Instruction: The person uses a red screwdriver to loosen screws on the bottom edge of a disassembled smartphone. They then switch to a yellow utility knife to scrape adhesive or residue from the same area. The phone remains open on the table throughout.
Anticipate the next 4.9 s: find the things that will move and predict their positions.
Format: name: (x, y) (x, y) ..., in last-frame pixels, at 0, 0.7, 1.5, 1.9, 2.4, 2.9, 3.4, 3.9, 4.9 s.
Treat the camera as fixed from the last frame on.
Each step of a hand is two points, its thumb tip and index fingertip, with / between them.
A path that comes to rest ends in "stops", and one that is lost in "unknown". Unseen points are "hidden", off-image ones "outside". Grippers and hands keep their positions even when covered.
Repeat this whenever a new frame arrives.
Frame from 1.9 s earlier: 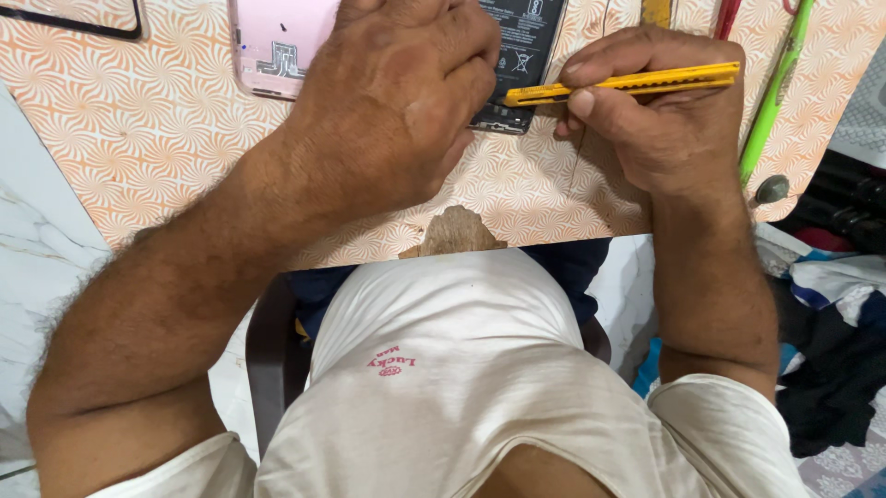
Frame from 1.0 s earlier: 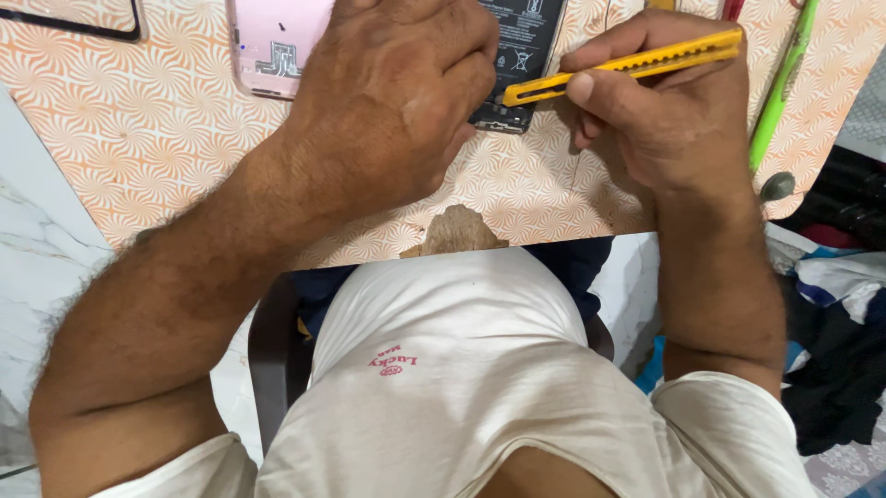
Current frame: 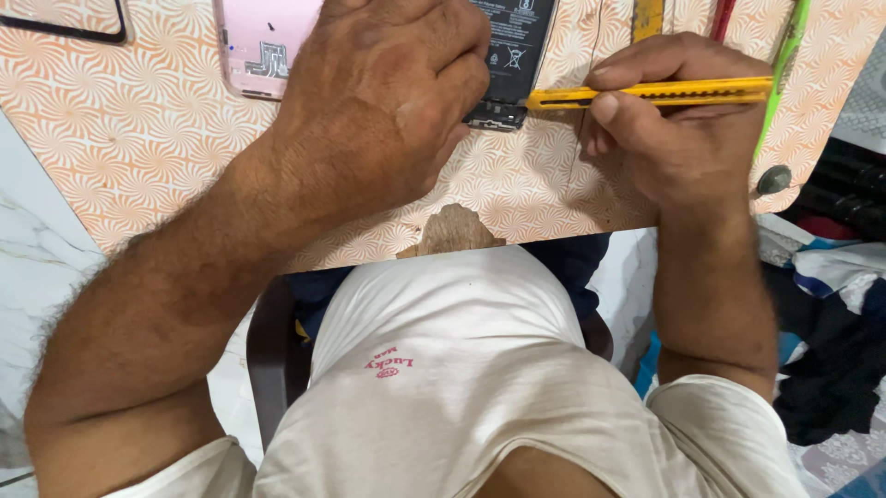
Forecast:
yellow utility knife: (648, 94) (637, 72) (618, 54) (621, 58) (622, 55) (638, 159) (624, 151) (618, 159) (626, 136)
opened smartphone with black battery: (509, 32) (511, 37) (528, 45) (539, 51) (541, 53) (524, 36) stops
left hand: (459, 124)/(465, 88) (461, 129)/(463, 99) (471, 126)/(489, 117) (502, 124)/(522, 95) (503, 147)/(521, 95) (487, 123)/(483, 120) (488, 118)/(478, 123) (492, 119)/(484, 122) (499, 117)/(491, 112)
right hand: (605, 93)/(609, 78) (600, 73)/(596, 75) (597, 59)/(587, 57) (593, 62)/(587, 58) (590, 61)/(589, 56) (607, 140)/(617, 134) (597, 138)/(607, 138) (592, 144)/(600, 146) (618, 120)/(616, 115)

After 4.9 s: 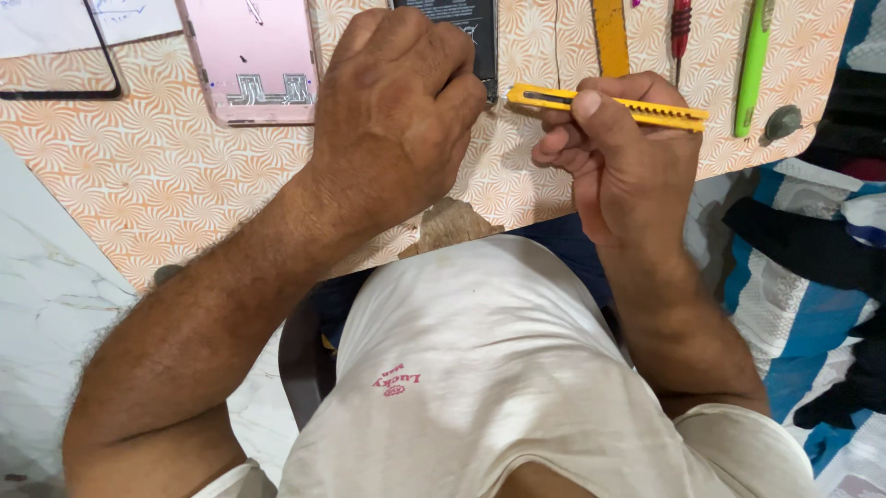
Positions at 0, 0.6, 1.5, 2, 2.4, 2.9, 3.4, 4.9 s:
yellow utility knife: (608, 108) (546, 125) (516, 89) (367, 32) outside (565, 165) (537, 153) (568, 139)
opened smartphone with black battery: (468, 21) (474, 26) (476, 35) (438, 34) stops
left hand: (466, 110)/(457, 106) (445, 115)/(447, 91) (448, 113)/(435, 90) unknown
right hand: (596, 93)/(595, 88) (504, 110)/(517, 101) (516, 107)/(536, 91) (387, 71)/(386, 49) outside (552, 161)/(567, 143) (541, 162)/(543, 143) (590, 165)/(569, 97)

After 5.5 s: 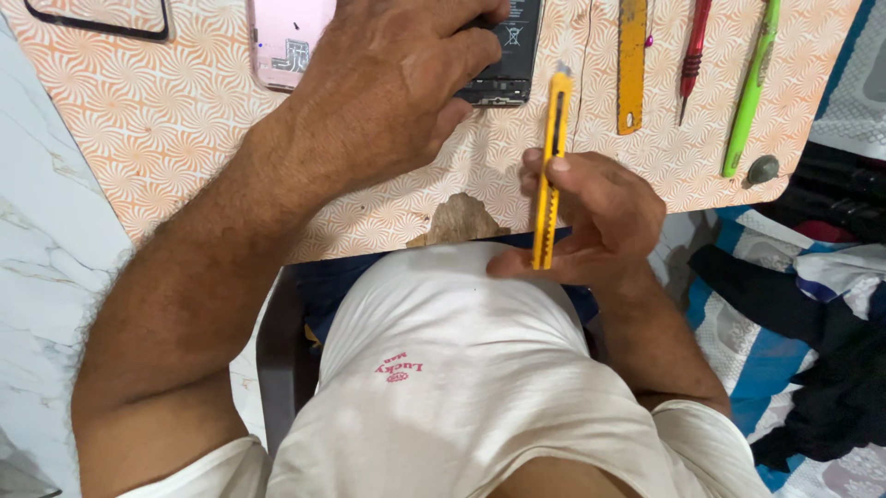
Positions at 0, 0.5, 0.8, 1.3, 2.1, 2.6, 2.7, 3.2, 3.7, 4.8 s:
yellow utility knife: (551, 170) (573, 180) (576, 181) (574, 172) (552, 180) (592, 142) (594, 139) (594, 133) (596, 125) (566, 155)
right hand: (497, 261)/(554, 165) (557, 169)/(571, 154) (564, 172)/(577, 158) (564, 162)/(575, 155) (540, 168)/(561, 157) (586, 134)/(587, 124) (590, 130)/(590, 121) (594, 123)/(588, 114) (601, 116)/(590, 113) (554, 146)/(565, 141)

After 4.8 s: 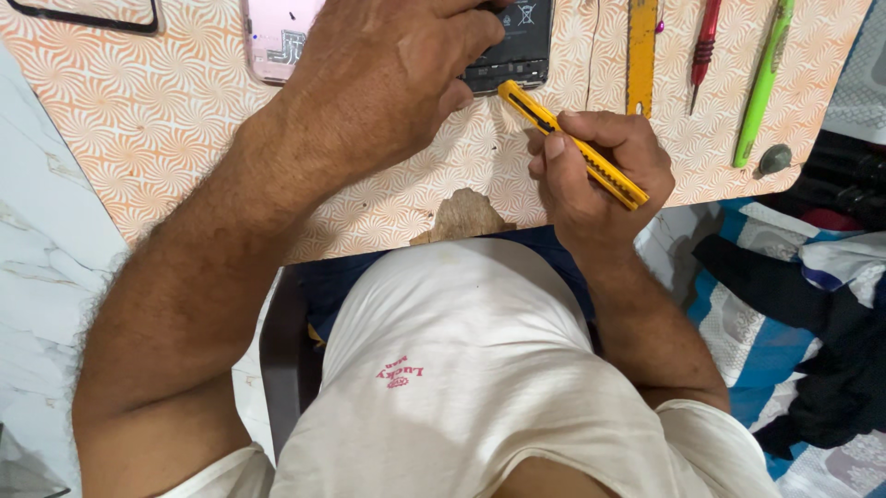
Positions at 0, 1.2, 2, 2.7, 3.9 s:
yellow utility knife: (573, 145) (584, 126) (594, 116) (594, 114) (574, 149)
left hand: (461, 99)/(484, 45) (464, 98)/(485, 42) (484, 97)/(485, 57) (483, 92)/(491, 55) (475, 94)/(487, 53)
right hand: (561, 136)/(572, 130) (579, 115)/(578, 116) (592, 103)/(588, 100) (597, 100)/(588, 104) (562, 144)/(572, 137)

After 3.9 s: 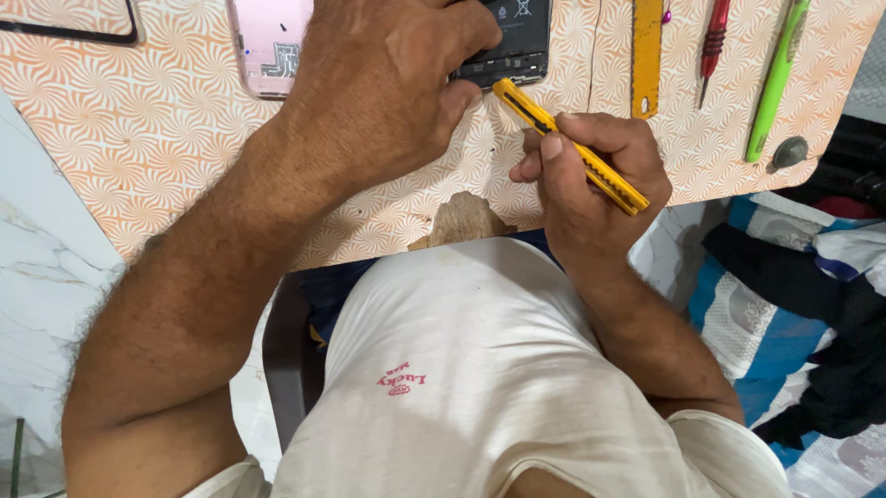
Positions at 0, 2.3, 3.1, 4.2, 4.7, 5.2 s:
yellow utility knife: (570, 145) (574, 137) (574, 134) (571, 140) (549, 156) (583, 108)
right hand: (558, 140)/(568, 132) (564, 126)/(572, 125) (561, 123)/(567, 127) (559, 129)/(569, 128) (541, 140)/(555, 133) (577, 96)/(579, 97)

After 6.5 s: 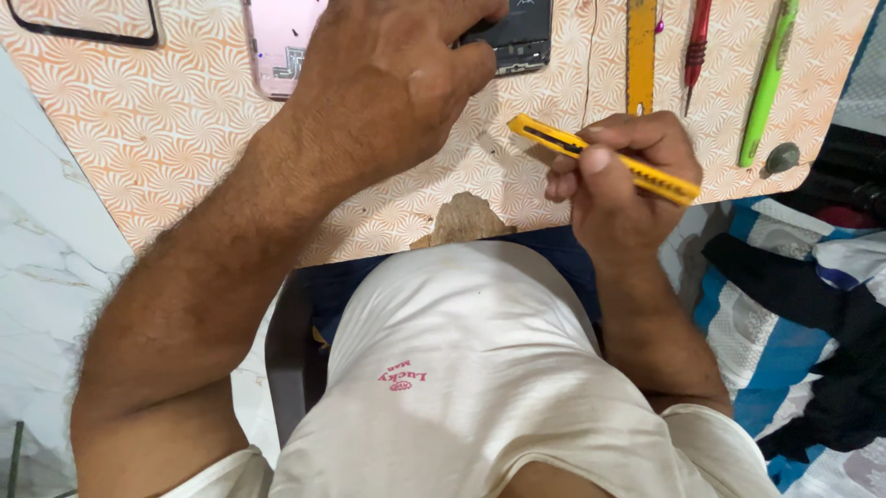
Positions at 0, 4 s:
yellow utility knife: (604, 159) (704, 113)
left hand: (463, 73)/(462, 72) (403, 53)/(412, 1)
right hand: (605, 150)/(602, 147) (727, 95)/(664, 81)

